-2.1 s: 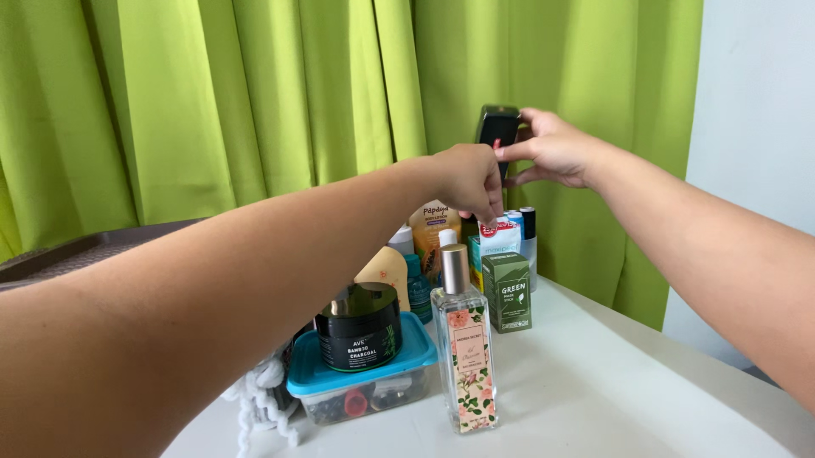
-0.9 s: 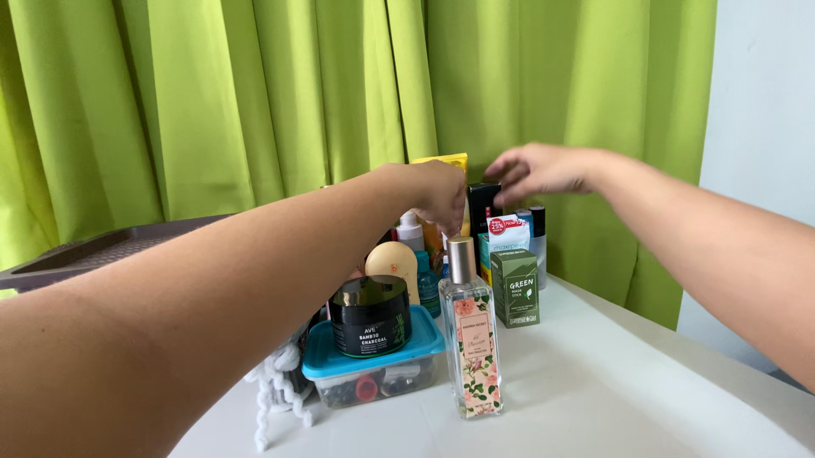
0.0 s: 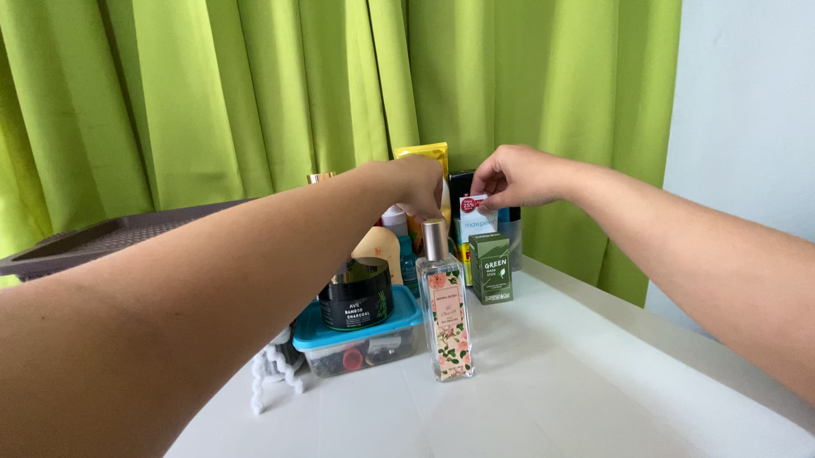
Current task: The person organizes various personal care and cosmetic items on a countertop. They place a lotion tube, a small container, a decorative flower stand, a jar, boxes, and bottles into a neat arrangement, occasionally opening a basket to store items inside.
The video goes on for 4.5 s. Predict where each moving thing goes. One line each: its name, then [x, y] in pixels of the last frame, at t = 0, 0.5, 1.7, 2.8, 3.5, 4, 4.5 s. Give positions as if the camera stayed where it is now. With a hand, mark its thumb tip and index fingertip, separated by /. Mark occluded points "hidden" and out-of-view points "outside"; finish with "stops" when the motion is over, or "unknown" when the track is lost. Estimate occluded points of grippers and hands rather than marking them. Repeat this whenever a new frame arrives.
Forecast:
floral glass perfume bottle: [444, 309] [434, 318] hidden [424, 248] [424, 248] hidden hidden
left hand: [431, 222]/[427, 220] [421, 221]/[425, 214] [436, 214]/[429, 208] [417, 210]/[409, 205] [450, 209]/[434, 189] [369, 232]/[369, 216] outside
right hand: [481, 210]/[475, 203] [427, 258]/[416, 256] [439, 206]/[434, 201] [486, 282]/[477, 260] [502, 287]/[506, 280] [372, 282]/[371, 278] outside

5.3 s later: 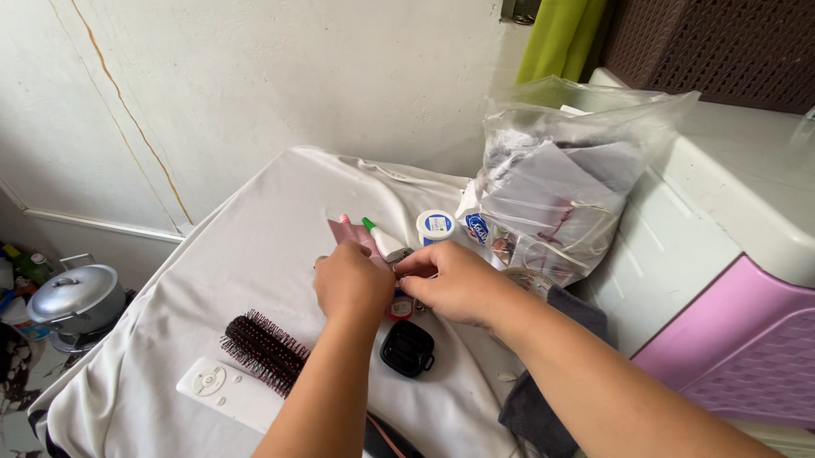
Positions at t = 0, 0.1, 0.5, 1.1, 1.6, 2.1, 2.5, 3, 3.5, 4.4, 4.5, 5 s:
pink and white sunscreen pouch: [358, 242] [362, 243] [471, 198] [583, 254] outside outside outside outside outside outside outside hidden
left hand: [371, 252]/[362, 251] [364, 231]/[351, 241] [475, 257]/[455, 209] [506, 273]/[517, 259] [782, 122]/[734, 88] outside outside outside outside outside outside outside
right hand: [401, 283]/[393, 273] [399, 268]/[396, 266] [467, 206]/[436, 209] [568, 239]/[539, 244] outside/[807, 43] outside outside outside outside outside outside outside

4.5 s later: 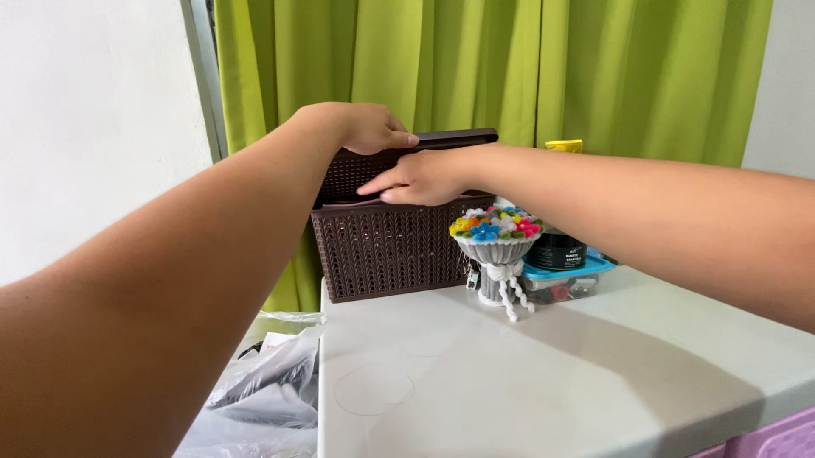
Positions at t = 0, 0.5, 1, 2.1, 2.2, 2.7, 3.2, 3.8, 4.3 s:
brown plastic basket lid: [410, 144] [400, 152] [382, 167] [410, 191] [409, 187] [402, 180] stops
left hand: [418, 143]/[402, 142] [417, 137]/[403, 135] [413, 149]/[400, 145] [391, 223]/[357, 197] [388, 218]/[363, 199] [362, 203]/[343, 145] outside/[135, 416] outside outside
right hand: [386, 201]/[362, 196] [401, 201]/[377, 207] [424, 194]/[404, 194] [490, 206]/[480, 187] [492, 203]/[482, 189] [409, 178]/[396, 161] [134, 449]/[127, 431] outside outside

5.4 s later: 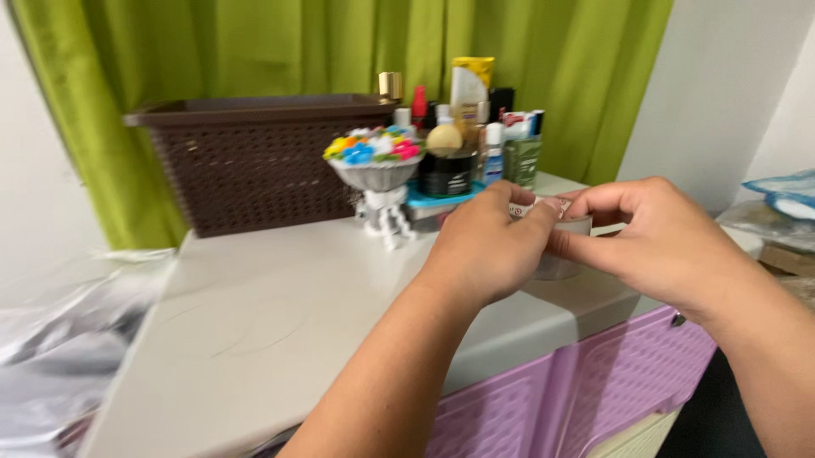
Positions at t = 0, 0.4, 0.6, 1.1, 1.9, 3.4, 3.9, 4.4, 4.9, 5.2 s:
tall black box: [502, 104] [502, 104] [502, 104] [502, 104] [502, 104] [502, 104] [502, 104] [515, 114] [532, 98] [532, 98]
round white tape roll: [555, 239] [625, 213] [621, 195] [613, 204] [568, 174] hidden hidden hidden hidden hidden
clear cup of thread spools: [534, 130] [534, 130] [534, 130] [534, 130] [612, 131] [587, 152] stops
yellow papaya lotion tube: [469, 98] [469, 98] [469, 98] [469, 98] [469, 98] [469, 98] [469, 98] [473, 113] [481, 110] [495, 80]
left hand: [553, 205]/[522, 204] [617, 223]/[592, 215] [606, 184]/[598, 155] [596, 203]/[601, 194] [604, 206]/[595, 200] [607, 233]/[578, 220] [506, 84]/[499, 77] [457, 95]/[460, 77] [457, 74]/[459, 65] [478, 60]/[477, 48]
right hand: [547, 238]/[557, 237] [622, 218]/[645, 219] [621, 198]/[640, 196] [558, 160]/[547, 148] [591, 141]/[585, 137] [563, 181]/[550, 167] [532, 83]/[522, 83] [511, 109]/[498, 100] [522, 98]/[508, 89] [535, 79]/[521, 71]

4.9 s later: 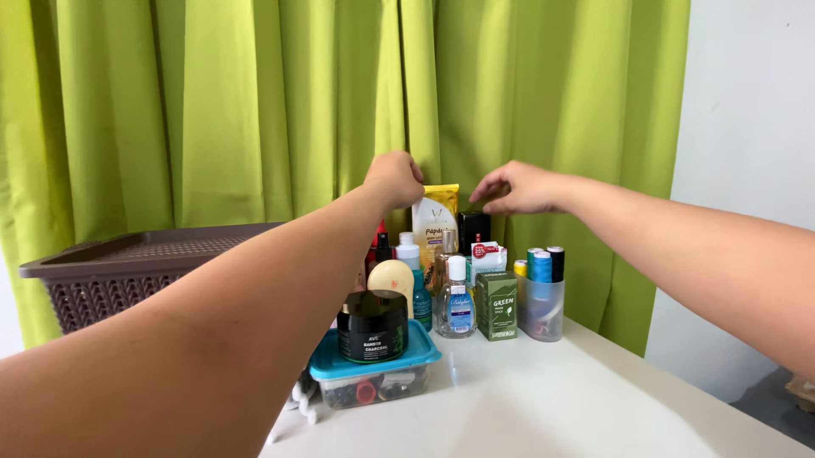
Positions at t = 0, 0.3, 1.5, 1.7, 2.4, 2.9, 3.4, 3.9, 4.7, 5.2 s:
yellow papaya lotion tube: [436, 228] [429, 205] stops
black earbud case: hidden hidden hidden hidden hidden hidden hidden outside [372, 448] [451, 385]

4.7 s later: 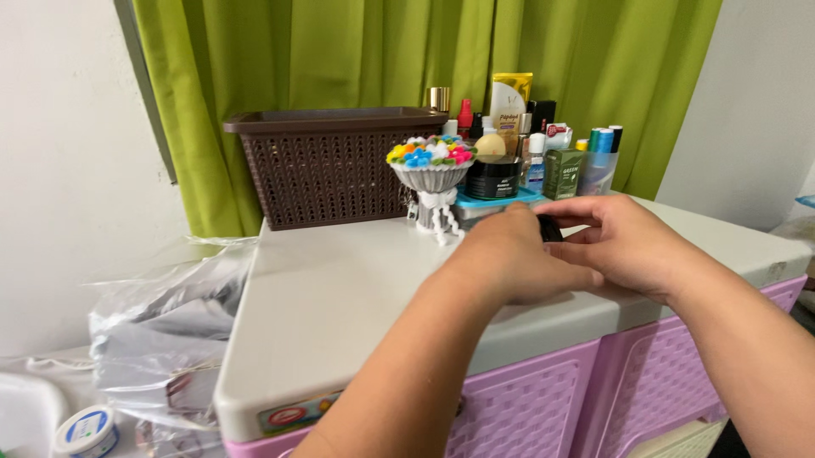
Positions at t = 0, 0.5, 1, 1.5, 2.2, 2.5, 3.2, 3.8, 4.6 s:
black earbud case: [548, 229] [551, 220] [531, 220] hidden hidden hidden hidden [538, 234] [538, 234]
small white tub with blue label: [87, 433] [87, 433] [87, 433] [87, 433] [87, 433] [107, 398] outside [237, 285] [576, 242]
left hand: [591, 286]/[528, 250] [637, 309]/[565, 274] [616, 298]/[544, 251] [351, 283]/[335, 230] outside outside outside/[33, 381] [236, 237]/[266, 267] [563, 241]/[522, 240]
right hand: [545, 247]/[533, 219] [562, 228]/[549, 211] [548, 229]/[536, 212] [362, 252]/[341, 231] outside [131, 429]/[124, 396] outside [229, 308]/[239, 253] [565, 259]/[578, 236]

